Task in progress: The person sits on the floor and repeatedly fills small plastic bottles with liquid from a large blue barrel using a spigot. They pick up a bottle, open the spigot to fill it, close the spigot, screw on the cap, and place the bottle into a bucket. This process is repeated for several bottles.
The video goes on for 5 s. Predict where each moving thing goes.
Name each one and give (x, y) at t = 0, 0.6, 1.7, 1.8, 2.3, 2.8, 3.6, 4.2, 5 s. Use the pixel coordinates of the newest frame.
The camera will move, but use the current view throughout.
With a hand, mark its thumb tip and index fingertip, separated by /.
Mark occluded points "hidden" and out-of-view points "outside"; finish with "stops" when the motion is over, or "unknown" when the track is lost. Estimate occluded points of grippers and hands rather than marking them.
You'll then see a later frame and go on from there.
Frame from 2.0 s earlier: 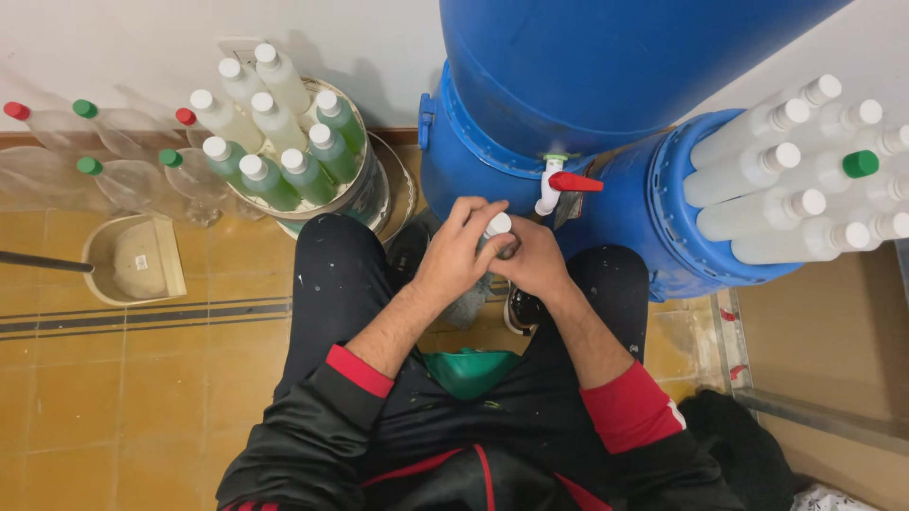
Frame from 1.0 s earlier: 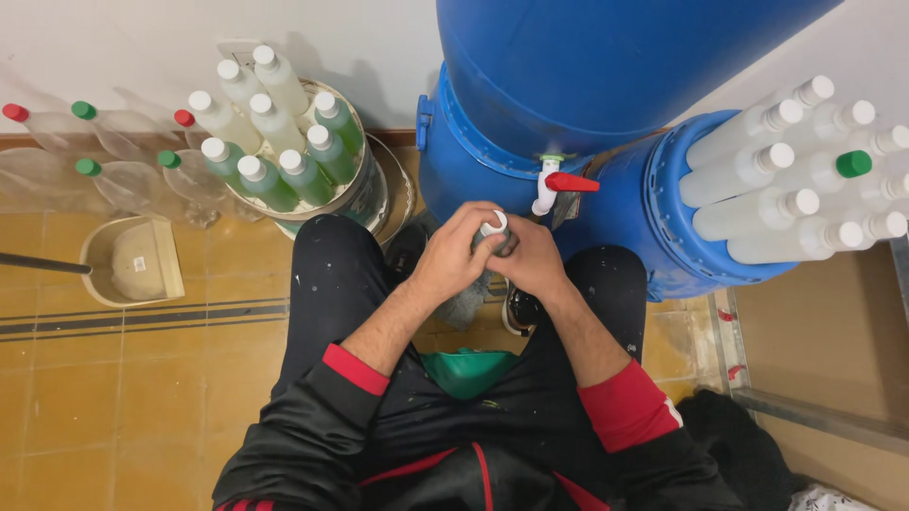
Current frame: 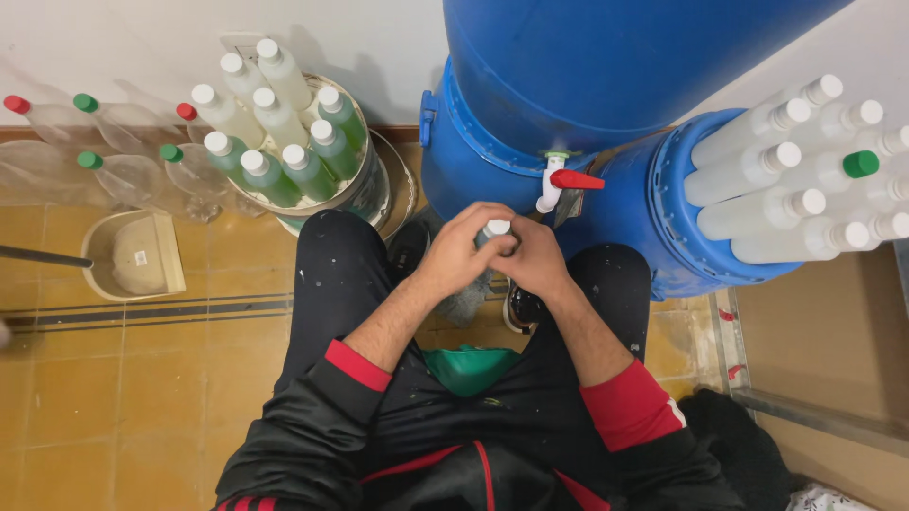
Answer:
small plastic bottle: (493, 241) (496, 235) (481, 236) (480, 232) (351, 69) (320, 72) (315, 86) stops
small plastic bottle: (283, 77) (283, 77) (283, 77) (283, 77) (283, 77) (283, 77) (272, 63) (264, 53) (498, 242)
white bottle cap: (267, 48) (267, 48) (267, 48) (267, 48) (267, 48) (267, 48) hidden hidden (492, 211)
left hand: (509, 237)/(512, 215) (486, 218)/(494, 197) (493, 234)/(466, 222) (489, 228)/(463, 219) (350, 41)/(333, 54) (328, 52)/(305, 63) (304, 47)/(289, 72) (266, 57)/(269, 35) (508, 217)/(495, 207)
right hand: (489, 230)/(496, 237) (480, 245)/(494, 230) (470, 254)/(479, 221) (473, 251)/(477, 218) (469, 261)/(474, 218) (475, 273)/(473, 236) (474, 272)/(472, 240) (472, 272)/(473, 242) (484, 258)/(487, 229)

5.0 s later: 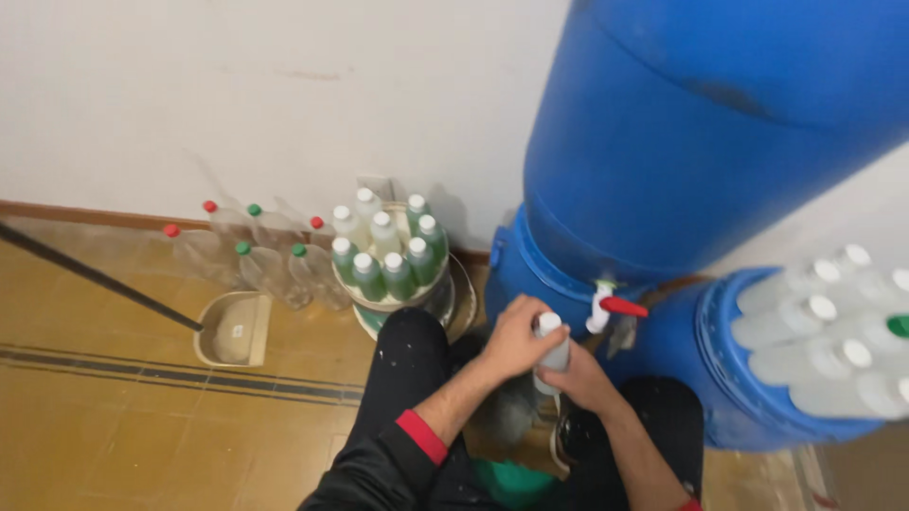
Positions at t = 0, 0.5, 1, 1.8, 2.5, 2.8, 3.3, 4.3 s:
small plastic bottle: (551, 355) (563, 347) (557, 347) (571, 343) (586, 338) stops
red spigot handle: (623, 307) (623, 307) (623, 307) (623, 307) (622, 309) (623, 310) (611, 317) (603, 320)
left hand: (563, 331)/(551, 321) (578, 332)/(579, 330) (569, 320)/(550, 297) (592, 351)/(563, 328) (598, 356)/(580, 326) stops
right hand: (537, 370)/(542, 343) (533, 367)/(547, 339) (526, 364)/(546, 330) (551, 355)/(572, 335) (606, 314)/(633, 305) (604, 311)/(633, 318) (596, 314)/(621, 348) (611, 348)/(601, 328)

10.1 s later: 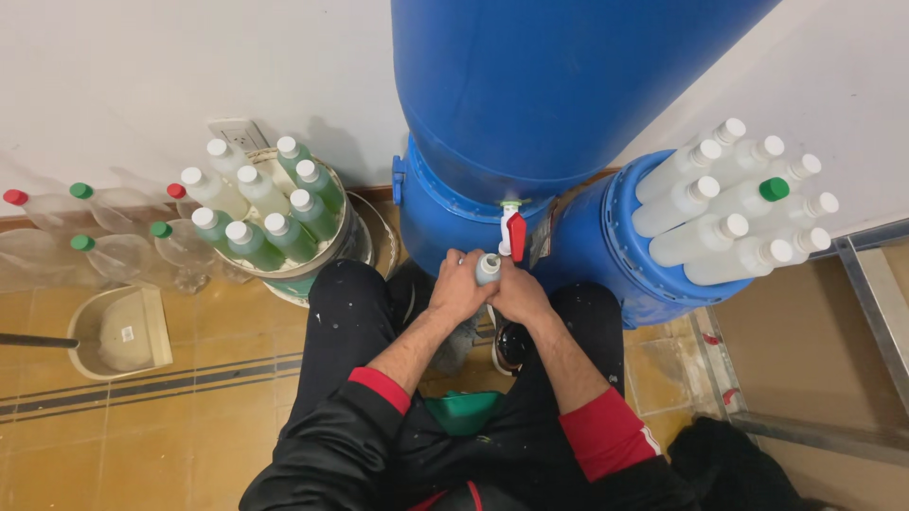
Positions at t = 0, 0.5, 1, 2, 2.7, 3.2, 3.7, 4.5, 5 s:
right hand: (482, 289)/(495, 269) (483, 288)/(495, 268) (484, 288)/(494, 270) (487, 286)/(494, 267) (489, 285)/(495, 268) (490, 284)/(496, 268) (491, 285)/(497, 266) (492, 286)/(499, 270) (509, 286)/(506, 252)

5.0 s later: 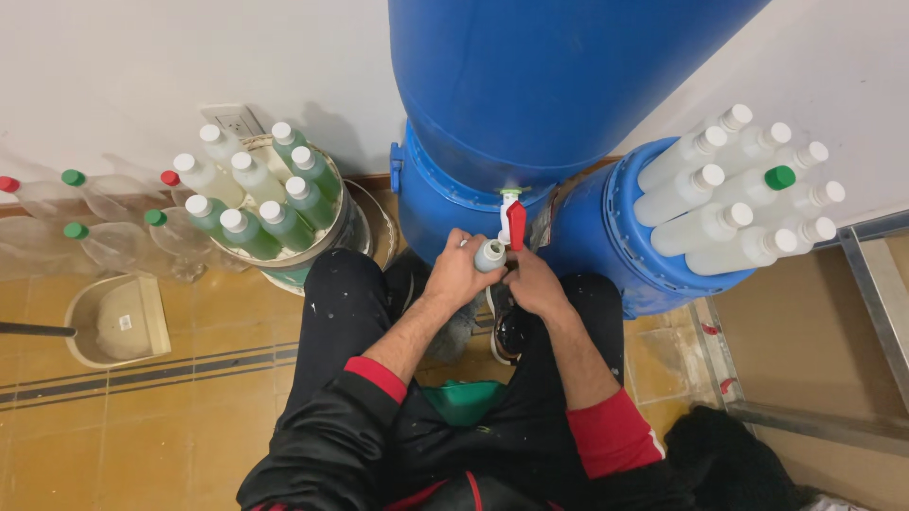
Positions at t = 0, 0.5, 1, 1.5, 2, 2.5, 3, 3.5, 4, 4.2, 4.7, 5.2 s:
left hand: (504, 271)/(488, 247) (505, 274)/(488, 248) (508, 272)/(489, 247) (508, 273)/(490, 246) (509, 270)/(490, 244) (507, 270)/(488, 243) (506, 268)/(487, 241) (507, 270)/(487, 241) (499, 269)/(481, 241) (494, 269)/(474, 240) (504, 280)/(484, 246) (480, 247)/(484, 217)
right hand: (508, 276)/(505, 241) (501, 253)/(527, 209) (496, 236)/(524, 214) (503, 234)/(523, 216) (504, 233)/(523, 216) (507, 234)/(523, 217) (512, 234)/(526, 213) (556, 223)/(533, 213) (577, 230)/(531, 224) (543, 253)/(534, 213) (475, 288)/(481, 243) (465, 285)/(477, 248)

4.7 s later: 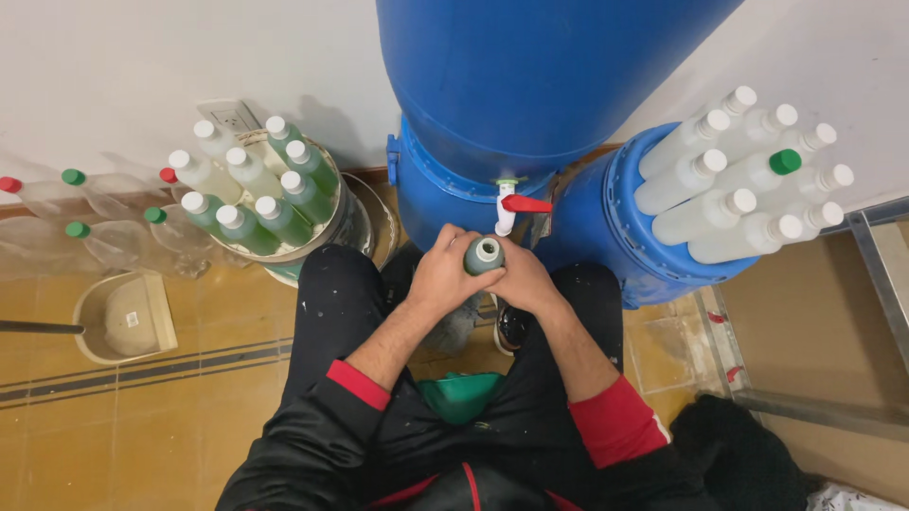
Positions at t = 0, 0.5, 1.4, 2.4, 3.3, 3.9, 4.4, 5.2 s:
small plastic bottle: (483, 257) (487, 258) (477, 260) (475, 264) (445, 262) (238, 66) (263, 102) (263, 133)
white bottle cap: (457, 235) (472, 240) (479, 246) (471, 250) (436, 244) (223, 38) (248, 74) hidden
left hand: (502, 273)/(481, 239) (476, 240)/(480, 210) (455, 241)/(479, 217) (499, 257)/(487, 224) (450, 244)/(424, 246) (244, 41)/(214, 39) (264, 79)/(243, 80) (267, 110)/(249, 112)
right hand: (473, 282)/(479, 236) (462, 279)/(474, 241) (455, 277)/(475, 254) (476, 252)/(476, 263) (444, 289)/(452, 268) (453, 272)/(450, 258) (465, 274)/(461, 254) (461, 274)/(459, 258)

